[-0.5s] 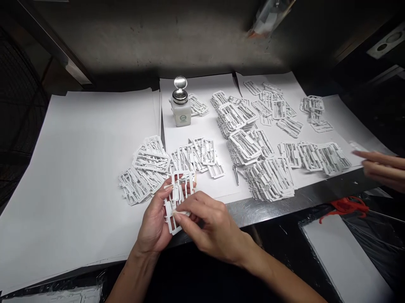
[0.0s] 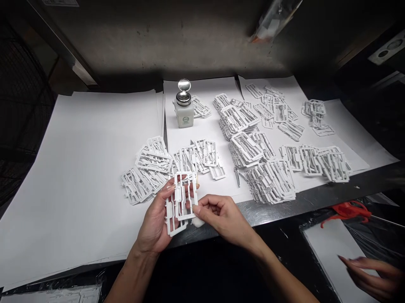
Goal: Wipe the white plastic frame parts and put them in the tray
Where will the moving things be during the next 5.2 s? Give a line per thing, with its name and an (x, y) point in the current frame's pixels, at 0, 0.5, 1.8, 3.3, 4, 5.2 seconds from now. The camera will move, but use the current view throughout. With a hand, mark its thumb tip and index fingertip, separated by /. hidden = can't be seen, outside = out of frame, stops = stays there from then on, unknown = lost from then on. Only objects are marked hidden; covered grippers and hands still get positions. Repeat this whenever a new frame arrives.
white cotton wipe: (198, 221) (217, 218) (192, 222) hidden (185, 205) (210, 222)
bunch of white plastic frames: (175, 212) (169, 194) (172, 211) (101, 223) (145, 220) (166, 216)
white plastic frame: (186, 195) (207, 194) (180, 193) hidden hidden hidden
white plastic frame: hidden hidden hidden (153, 160) (167, 185) (193, 197)
left hand: (175, 186)/(183, 177) (157, 186)/(151, 180) (168, 196)/(175, 189) (83, 204)/(115, 191) (136, 204)/(143, 187) (172, 203)/(174, 191)
right hand: (194, 210)/(197, 217) (214, 205)/(217, 215) (187, 207)/(198, 221) (161, 161)/(166, 155) (174, 191)/(184, 193) (201, 205)/(208, 208)

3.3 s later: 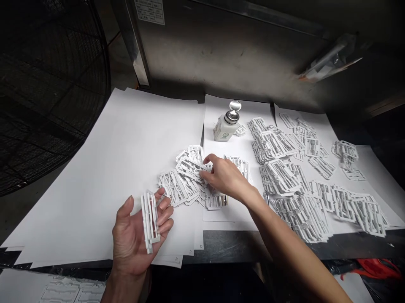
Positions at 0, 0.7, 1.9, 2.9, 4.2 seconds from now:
white cotton wipe: hidden (236, 224) (257, 248) (236, 244) (242, 253)
bunch of white plastic frames: (150, 221) (181, 226) (210, 229) (204, 220) (210, 221)
white plastic frame: (193, 167) (216, 197) (238, 216) (220, 211) (221, 219)
left hand: (138, 198)/(162, 191) (176, 208)/(180, 191) (218, 217)/(215, 204) (222, 208)/(212, 194) (219, 207)/(219, 201)
right hand: (202, 170)/(204, 164) (226, 207)/(231, 210) (250, 228)/(250, 231) (234, 233)/(231, 233) (240, 254)/(235, 252)

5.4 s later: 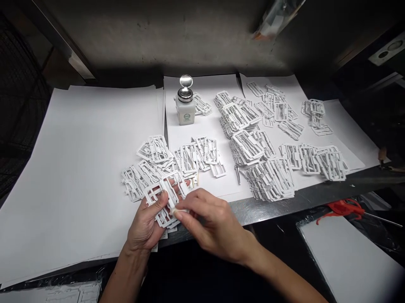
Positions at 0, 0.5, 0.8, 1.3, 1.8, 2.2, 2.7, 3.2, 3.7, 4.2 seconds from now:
white cotton wipe: (180, 212) (190, 217) (192, 226) (156, 198) (163, 214) (168, 188) (186, 195) (195, 204) (178, 208) (164, 183)
bunch of white plastic frames: (162, 205) (162, 204) (157, 206) (102, 219) (112, 215) (142, 215) (144, 210) (142, 206) (153, 205) (161, 214)
white plastic frame: hidden hidden hidden (149, 175) (140, 197) (170, 206) (171, 200) (167, 194) (170, 193) (168, 210)
left hand: (169, 191)/(172, 179) (169, 191)/(171, 177) (143, 188)/(160, 180) (110, 202)/(108, 189) (127, 199)/(130, 185) (163, 204)/(161, 189) (165, 197)/(160, 183) (161, 194)/(153, 179) (168, 194)/(163, 181) (158, 197)/(168, 190)
right hand: (185, 218)/(177, 213) (184, 217)/(182, 209) (188, 207)/(188, 218) (152, 188)/(156, 187) (152, 199)/(158, 204) (165, 192)/(165, 184) (187, 200)/(183, 198) (191, 207)/(187, 205) (184, 216)/(187, 223) (169, 186)/(163, 181)

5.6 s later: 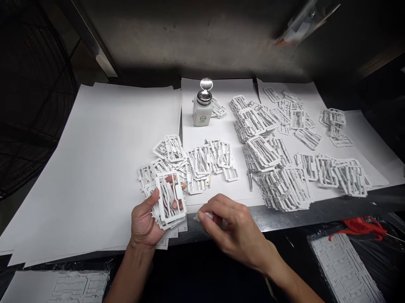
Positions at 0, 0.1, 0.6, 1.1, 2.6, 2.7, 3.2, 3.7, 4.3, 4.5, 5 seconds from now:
white cotton wipe: (204, 215) (206, 217) (200, 216) (181, 211) (187, 194) (193, 209) (195, 219) (200, 225) (207, 196) (187, 194) (203, 226)
bunch of white plastic frames: (167, 205) (167, 205) (166, 204) (143, 213) (157, 217) (155, 215) (155, 211) (161, 215) (161, 218) (164, 218) (164, 214)
white plastic frame: (171, 197) (171, 197) (187, 187) hidden hidden hidden hidden hidden hidden hidden hidden
white plastic frame: hidden hidden hidden hidden (179, 210) (178, 208) (178, 204) (184, 202) (184, 208) (187, 209) (187, 208)
left hand: (160, 190)/(171, 179) (161, 190)/(172, 179) (164, 186)/(172, 177) (143, 198)/(148, 183) (177, 202)/(172, 190) (176, 201)/(171, 187) (175, 196)/(170, 185) (177, 204)/(179, 194) (179, 208)/(178, 198) (184, 210)/(183, 195) (185, 204)/(181, 192)
right hand: (205, 217)/(202, 222) (204, 215)/(205, 225) (195, 213)/(193, 216) (174, 198)/(176, 200) (188, 200)/(182, 194) (192, 213)/(186, 208) (195, 225)/(187, 218) (195, 213)/(196, 221) (205, 196)/(204, 194) (188, 196)/(183, 190) (199, 214)/(202, 217)

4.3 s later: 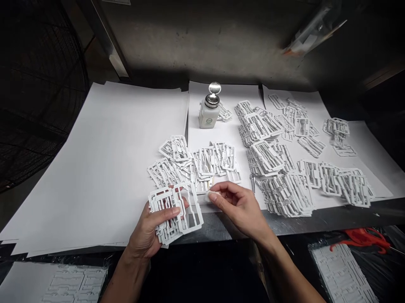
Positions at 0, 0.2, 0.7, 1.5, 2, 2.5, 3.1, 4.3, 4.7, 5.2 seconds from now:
white cotton wipe: (211, 196) (193, 193) (207, 226) (200, 217) (221, 214) (225, 224) (221, 197) (205, 220) (207, 216) (196, 224)
bunch of white plastic frames: (165, 215) (168, 216) (168, 212) (181, 221) (176, 217) (185, 235) (184, 227) (177, 212) (173, 210) (168, 207)
white plastic frame: (188, 207) (191, 209) (191, 207) (182, 213) (200, 197) (194, 233) (189, 222) (187, 200) (181, 198) (176, 189)
left hand: (183, 207)/(182, 197) (189, 208)/(187, 194) (190, 203)/(185, 192) (191, 200)/(196, 194) (182, 196)/(188, 191) (192, 212)/(206, 221) (186, 204)/(199, 204) (180, 190)/(189, 183) (173, 188)/(182, 182) (166, 186)/(172, 173)
right hand: (209, 196)/(208, 194) (193, 195)/(188, 189) (203, 214)/(205, 217) (192, 218)/(193, 224) (221, 199)/(221, 207) (215, 216)/(213, 218) (216, 199)/(213, 199) (204, 222)/(199, 222) (206, 221)/(200, 218) (196, 216)/(191, 216)

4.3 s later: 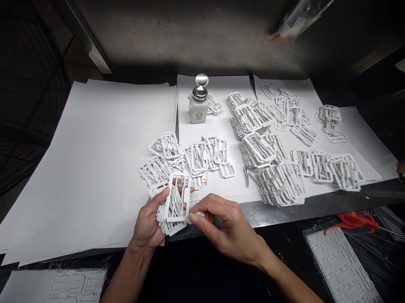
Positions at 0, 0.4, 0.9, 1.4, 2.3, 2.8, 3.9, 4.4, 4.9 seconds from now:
white cotton wipe: (195, 216) (198, 212) (187, 221) (185, 218) (196, 192) (181, 189) outside (359, 279) (291, 262)
bunch of white plastic frames: (168, 210) (164, 208) (158, 206) (151, 200) (146, 199) (143, 182) hidden hidden hidden
white plastic frame: (178, 197) (172, 196) (166, 187) (164, 190) (161, 192) (155, 172) outside hidden hidden
left hand: (170, 188)/(180, 181) (163, 187)/(172, 179) (154, 185)/(162, 171) (157, 193)/(157, 171) (154, 195)/(150, 180) (153, 175)/(147, 159) unknown
right hand: (194, 218)/(190, 219) (197, 216)/(191, 214) (187, 213)/(182, 213) (181, 206)/(182, 213) (196, 194)/(191, 191) (181, 181)/(176, 184) outside (326, 212)/(320, 210) (284, 240)/(273, 238)

